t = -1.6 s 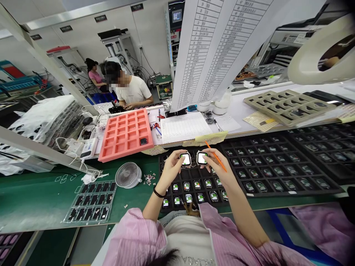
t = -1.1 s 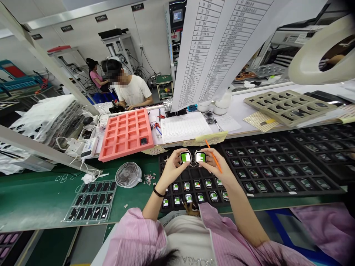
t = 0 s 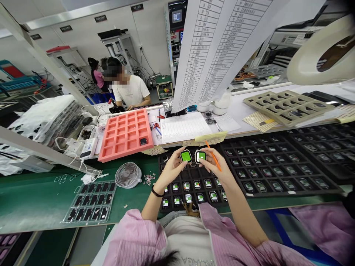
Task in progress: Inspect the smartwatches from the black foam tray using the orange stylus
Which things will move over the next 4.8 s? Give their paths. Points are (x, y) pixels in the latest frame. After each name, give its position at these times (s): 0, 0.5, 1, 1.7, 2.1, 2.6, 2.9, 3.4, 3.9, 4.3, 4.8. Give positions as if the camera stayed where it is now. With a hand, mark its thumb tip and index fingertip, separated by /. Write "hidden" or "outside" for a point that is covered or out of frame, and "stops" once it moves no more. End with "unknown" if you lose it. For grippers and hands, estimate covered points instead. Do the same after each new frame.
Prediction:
orange stylus: (214, 157) (216, 158) (214, 157) (215, 157) (209, 160) (214, 160) (209, 160) (225, 155) (241, 171) (243, 175) (238, 170)
silver smartwatch: (186, 156) (186, 157) (184, 155) (183, 154) (191, 162) (195, 163) (196, 165) (194, 162) stops
left hand: (188, 161)/(187, 147) (189, 160)/(187, 149) (191, 162)/(185, 147) (190, 161)/(184, 147) (194, 167)/(198, 154) (196, 168)/(199, 154) (196, 170)/(200, 155) (196, 168)/(197, 152) stops
right hand: (200, 159)/(201, 152) (201, 156)/(203, 154) (200, 161)/(201, 152) (202, 158)/(202, 153) (199, 158)/(196, 152) (199, 163)/(195, 152) (198, 166)/(196, 153) (215, 156)/(209, 145) (241, 164)/(217, 168) (237, 168)/(217, 169) (234, 163)/(215, 168)

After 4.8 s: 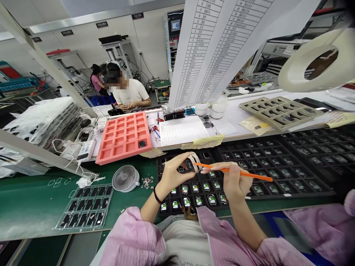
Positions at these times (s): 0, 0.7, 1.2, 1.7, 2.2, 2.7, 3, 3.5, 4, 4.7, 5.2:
orange stylus: (234, 171) (235, 175) (212, 163) (212, 160) (219, 157) (210, 159) (217, 162) (208, 164) (206, 165) (215, 168) (213, 164)
silver smartwatch: (193, 163) (193, 164) (193, 162) (186, 162) (185, 154) (196, 162) (199, 164) stops
silver smartwatch: (197, 161) (197, 161) (197, 160) (194, 161) (203, 156) (206, 161) (208, 163) (208, 163) (208, 163) (208, 163) hidden
purple smartwatch: hidden hidden hidden hidden hidden hidden hidden (163, 191) (163, 191) (163, 191) (165, 184)
silver smartwatch: hidden hidden hidden hidden hidden (212, 172) (212, 172) hidden hidden (211, 171) (205, 165)
left hand: (192, 170)/(195, 154) (192, 170)/(195, 154) (194, 168)/(195, 155) (200, 169)/(195, 153) (187, 154)/(185, 147) (202, 160)/(201, 159) (190, 167)/(193, 166) (160, 191)/(163, 191) (160, 197)/(162, 194) (161, 196)/(163, 189) (169, 189)/(165, 183)
right hand: (230, 165)/(213, 170) (228, 168)/(209, 169) (200, 161)/(209, 163) (200, 159)/(210, 163) (206, 155)/(217, 161) (205, 156)/(210, 162) (212, 162)/(211, 167) (205, 169)/(203, 165) (202, 167)/(201, 165) (207, 169)/(208, 167) (207, 161)/(204, 162)

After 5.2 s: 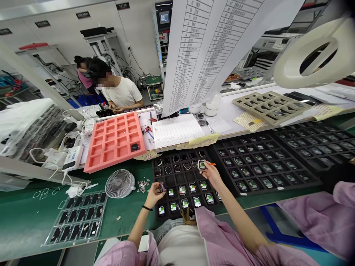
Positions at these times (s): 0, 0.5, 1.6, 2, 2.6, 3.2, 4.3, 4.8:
orange stylus: (210, 164) (200, 161) (205, 161) (218, 160) (208, 163) stops
purple smartwatch: (161, 188) (176, 169) (178, 165) (177, 167) (176, 162) (176, 163) (177, 166) (177, 167)
silver smartwatch: (202, 166) (190, 166) (191, 163) (202, 165) (194, 162) (194, 165) (194, 166) (197, 166)
left hand: (166, 192)/(162, 186) (177, 167)/(176, 162) (177, 161)/(178, 156) (183, 176)/(178, 154) (181, 167)/(175, 153) (176, 163)/(176, 155) (175, 162)/(177, 157) (174, 160)/(178, 159)
right hand: (204, 162)/(201, 162) (192, 161)/(190, 159) (191, 166)/(191, 153) (202, 171)/(196, 153) (196, 165)/(195, 153) (196, 161)/(193, 155) (195, 161)/(192, 154) (196, 158)/(194, 156)

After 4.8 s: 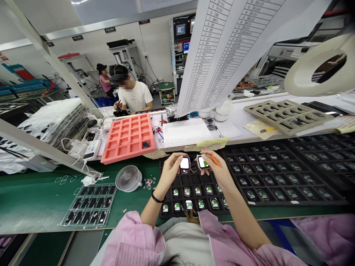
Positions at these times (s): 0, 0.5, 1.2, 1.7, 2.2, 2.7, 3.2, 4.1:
orange stylus: (215, 160) (212, 161) (214, 158) (212, 159) (211, 160) (211, 160) (205, 160) (207, 165)
purple smartwatch: (185, 163) (184, 159) (185, 161) (182, 164) (185, 163) (183, 159) (193, 165) (195, 169)
left hand: (182, 156)/(186, 156) (187, 161)/(184, 152) (190, 164)/(187, 155) (187, 158)/(185, 159) (187, 158)/(187, 157) (187, 159)/(185, 153) (197, 172)/(196, 158) (202, 176)/(200, 160)
right hand: (202, 155)/(201, 155) (201, 161)/(199, 151) (202, 155)/(202, 153) (200, 159)/(199, 153) (198, 161)/(199, 153) (199, 161)/(199, 153) (201, 158)/(196, 156) (196, 171)/(193, 160)

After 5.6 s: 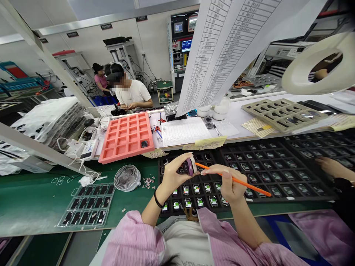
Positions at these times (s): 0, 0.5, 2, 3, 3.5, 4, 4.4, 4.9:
orange stylus: (234, 180) (229, 175) (210, 163) (198, 165) (176, 178) (189, 186) (192, 185) (190, 190)
purple smartwatch: (190, 166) (190, 166) (183, 164) (170, 160) (165, 180) stops
silver smartwatch: (194, 164) (194, 164) (191, 162) (186, 160) (174, 180) stops
left hand: (198, 174)/(194, 156) (196, 172)/(193, 155) (197, 172)/(191, 155) (172, 163)/(171, 157) (164, 181)/(166, 177) (169, 174)/(171, 168) (167, 168)/(171, 165) (175, 197)/(178, 189)
right hand: (222, 171)/(204, 174) (220, 168)/(201, 173) (198, 158)/(206, 163) (185, 165)/(196, 168) (172, 178)/(177, 180) (186, 184)/(187, 188) (188, 186)/(186, 186) (185, 189)/(184, 191)

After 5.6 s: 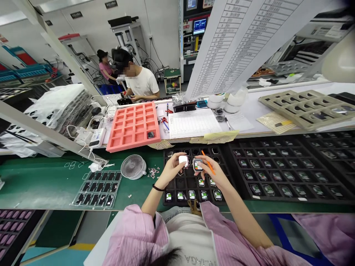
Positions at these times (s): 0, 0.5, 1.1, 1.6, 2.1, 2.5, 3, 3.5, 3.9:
left hand: (187, 161)/(186, 154) (187, 158)/(187, 153) (183, 155)/(187, 152) (188, 168)/(190, 150) (186, 156)/(184, 147) (184, 154)/(185, 147) (183, 152)/(187, 150) (189, 159)/(187, 146) (185, 154)/(188, 149)
right hand: (198, 162)/(195, 158) (199, 160)/(195, 153) (198, 159)/(195, 153) (204, 157)/(198, 152) (197, 162)/(195, 152) (199, 160)/(195, 152) (203, 155)/(198, 153) (198, 162)/(197, 151) (200, 158)/(197, 152)

